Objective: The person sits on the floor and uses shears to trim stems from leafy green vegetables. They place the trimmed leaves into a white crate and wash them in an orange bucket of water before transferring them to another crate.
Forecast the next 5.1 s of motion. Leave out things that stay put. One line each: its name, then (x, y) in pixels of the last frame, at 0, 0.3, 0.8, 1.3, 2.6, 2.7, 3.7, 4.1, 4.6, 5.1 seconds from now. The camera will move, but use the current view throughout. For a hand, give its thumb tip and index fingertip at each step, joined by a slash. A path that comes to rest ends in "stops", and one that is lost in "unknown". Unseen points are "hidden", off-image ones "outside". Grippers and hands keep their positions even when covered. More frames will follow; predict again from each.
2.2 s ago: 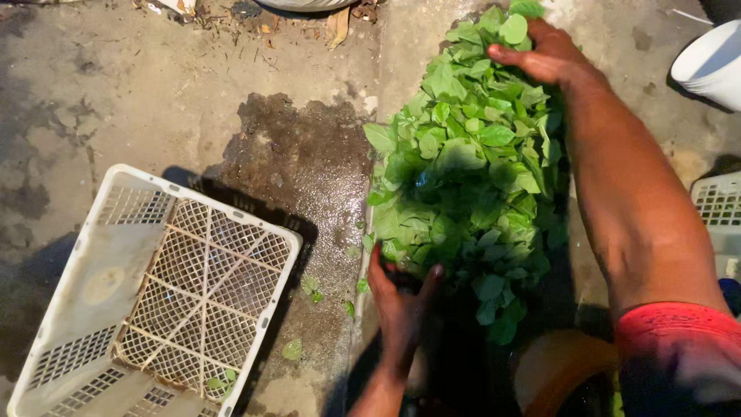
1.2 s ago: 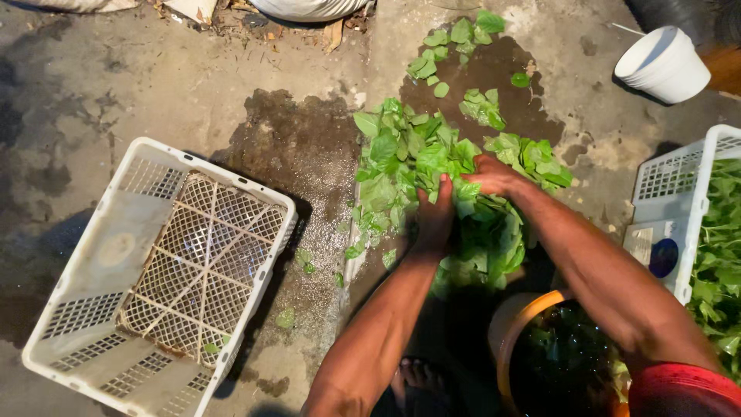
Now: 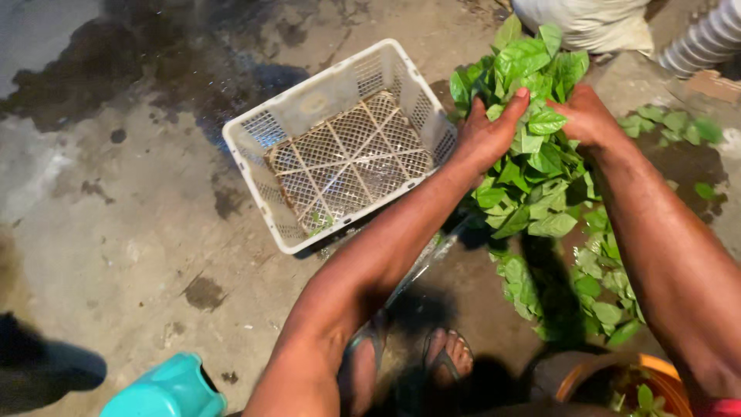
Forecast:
large bunch of green leaves: (527, 133) (405, 99) (348, 149) stops
medium bunch of green leaves: hidden hidden hidden hidden hidden hidden (561, 218) (590, 229) (607, 243) (626, 216)
left hand: (527, 92)/(473, 97) (388, 54)/(355, 56) (322, 111)/(286, 107) (294, 143)/(285, 109) (337, 159)/(327, 149) (338, 158)/(329, 148) (526, 174)/(523, 141) (545, 219)/(546, 185) (573, 205)/(575, 188) (590, 200)/(591, 162)
right hand: (540, 103)/(538, 96) (410, 64)/(409, 55) (374, 116)/(389, 92) (409, 113)/(403, 104) (381, 229)/(376, 223) (383, 228)/(380, 225) (564, 139)/(588, 116) (547, 176)/(559, 153) (615, 196)/(624, 186) (704, 124)/outside

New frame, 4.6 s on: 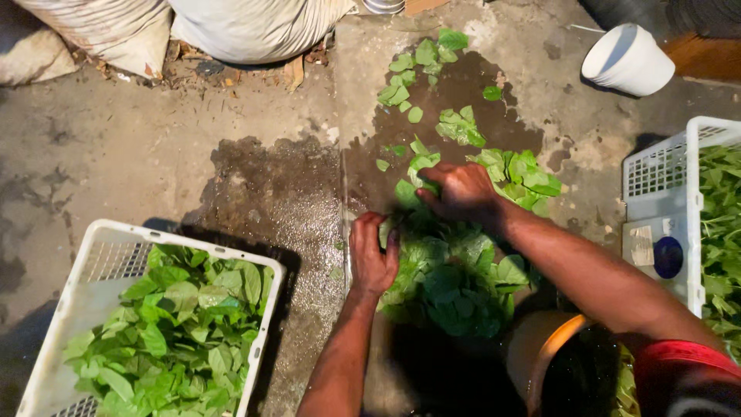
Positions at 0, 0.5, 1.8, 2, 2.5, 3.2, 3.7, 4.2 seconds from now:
medium bunch of green leaves: (452, 266) (444, 224) (444, 224) (452, 254) (456, 241) (456, 241) (461, 243) (456, 267)
left hand: (398, 236)/(387, 216) (408, 212)/(378, 178) (401, 214)/(364, 182) (399, 212)/(364, 181) (408, 215)/(377, 182) (406, 212)/(373, 179) (408, 219)/(380, 182) (414, 244)/(392, 204)
right hand: (422, 196)/(421, 176) (432, 48)/(454, 22) (358, 123)/(361, 86) (401, 215)/(393, 190) (460, 117)/(481, 91) (402, 151)/(408, 121) (440, 153)/(452, 120) (499, 189)/(516, 161)

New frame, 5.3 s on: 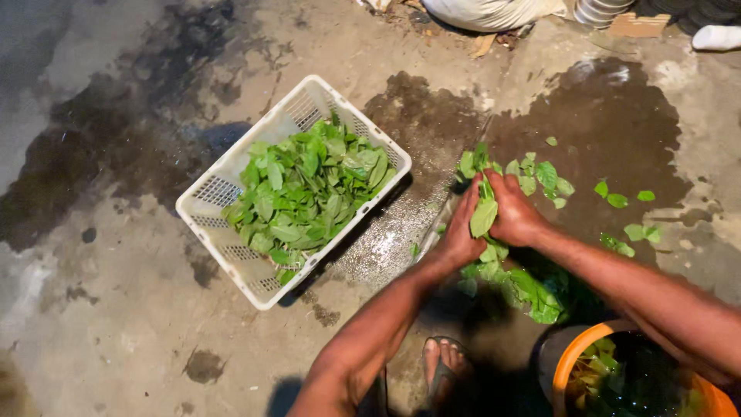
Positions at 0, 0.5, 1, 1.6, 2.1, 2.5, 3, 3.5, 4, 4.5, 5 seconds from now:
medium bunch of green leaves: (484, 203) (283, 142) (302, 156) hidden hidden hidden hidden hidden hidden hidden hidden
small bunch of green leaves: hidden hidden hidden (549, 256) (549, 256) (549, 256) (550, 268) (553, 223) (543, 215) (542, 210) (518, 222)
left hand: (482, 229)/(476, 175) (301, 178)/(268, 115) (328, 197)/(309, 159) (351, 197)/(336, 172) (331, 146)/(325, 127) (358, 151)/(352, 125) (499, 327)/(527, 325) (544, 274)/(570, 257) (496, 304)/(476, 227) (531, 244)/(524, 182) (503, 256)/(501, 189)
right hand: (483, 221)/(486, 169) (304, 165)/(282, 104) (342, 154)/(327, 130) (418, 168)/(402, 150) (474, 150)/(469, 133) (409, 167)/(409, 131) (618, 296)/(635, 275) (584, 243)/(597, 222) (614, 246)/(622, 241) (624, 206)/(642, 180) (556, 247)/(545, 186)

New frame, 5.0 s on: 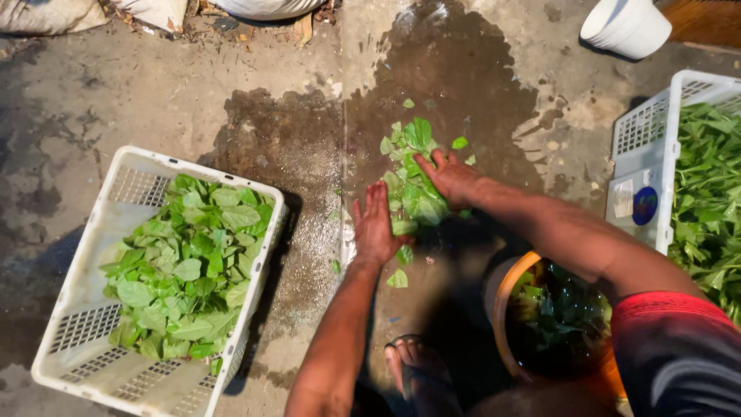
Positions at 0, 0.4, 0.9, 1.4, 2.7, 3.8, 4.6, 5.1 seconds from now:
small bunch of green leaves: (417, 191) (409, 202) (243, 204) (158, 252) hidden hidden hidden hidden
small handful of green leaves: hidden (408, 133) (408, 133) (408, 133) (412, 236) (420, 237) (395, 233) (275, 185)
left hand: (411, 241)/(379, 179) (401, 227)/(399, 195) (225, 236)/(206, 201) (144, 293)/(106, 249) (384, 240)/(388, 209) (399, 283)/(377, 223) (398, 247)/(387, 235) (250, 225)/(241, 210)
right hand: (454, 208)/(418, 154) (415, 217)/(402, 196) (252, 216)/(231, 196) (206, 228)/(178, 211) (431, 196)/(425, 179) (459, 238)/(438, 212) (397, 242)/(390, 229) (253, 225)/(250, 202)

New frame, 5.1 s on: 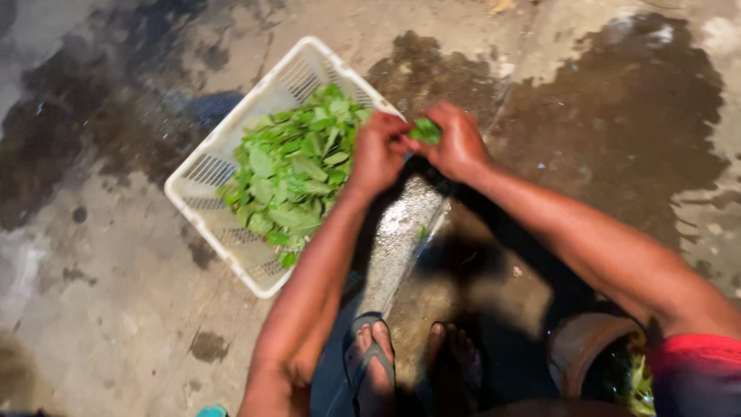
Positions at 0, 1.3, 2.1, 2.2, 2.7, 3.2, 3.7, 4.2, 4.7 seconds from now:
left hand: (410, 147)/(412, 130) (413, 233)/(409, 218) (414, 224)/(422, 215) (409, 222)/(412, 216) (385, 173)/(383, 167) (347, 190)/(353, 152) (339, 196)/(352, 158) (375, 164)/(366, 138) (347, 169)/(333, 137)
right hand: (413, 147)/(423, 126) (546, 237)/(542, 230) (445, 172)/(443, 172) (442, 155)/(440, 154) (384, 111)/(361, 90) (438, 175)/(430, 159) (589, 255)/(591, 244) (610, 406)/(659, 378) (619, 400)/(622, 383)

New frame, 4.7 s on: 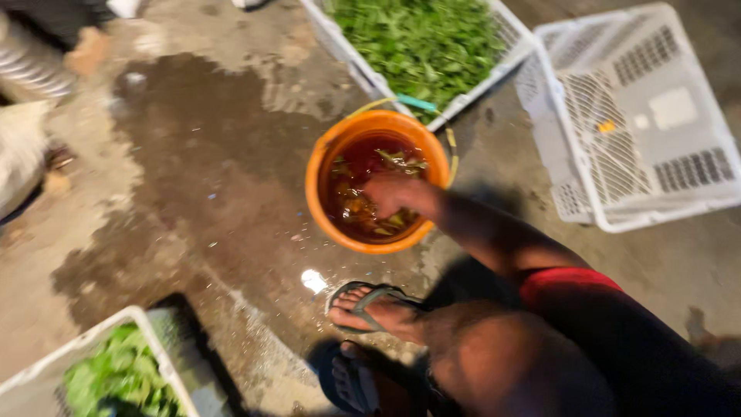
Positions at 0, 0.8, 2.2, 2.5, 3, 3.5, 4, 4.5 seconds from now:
left hand: (132, 388)/(92, 397) outside (212, 212)/(271, 209) (213, 184)/(279, 179) (251, 218)/(280, 208) (272, 196)/(283, 193) (369, 190)/(347, 170) (381, 207)/(365, 198)
right hand: (382, 215)/(377, 206) (404, 196)/(387, 184) (377, 181)/(378, 165) (349, 199)/(349, 204) (344, 189)/(348, 202) (278, 201)/(280, 200) (363, 177)/(373, 157) (360, 180)/(375, 173)

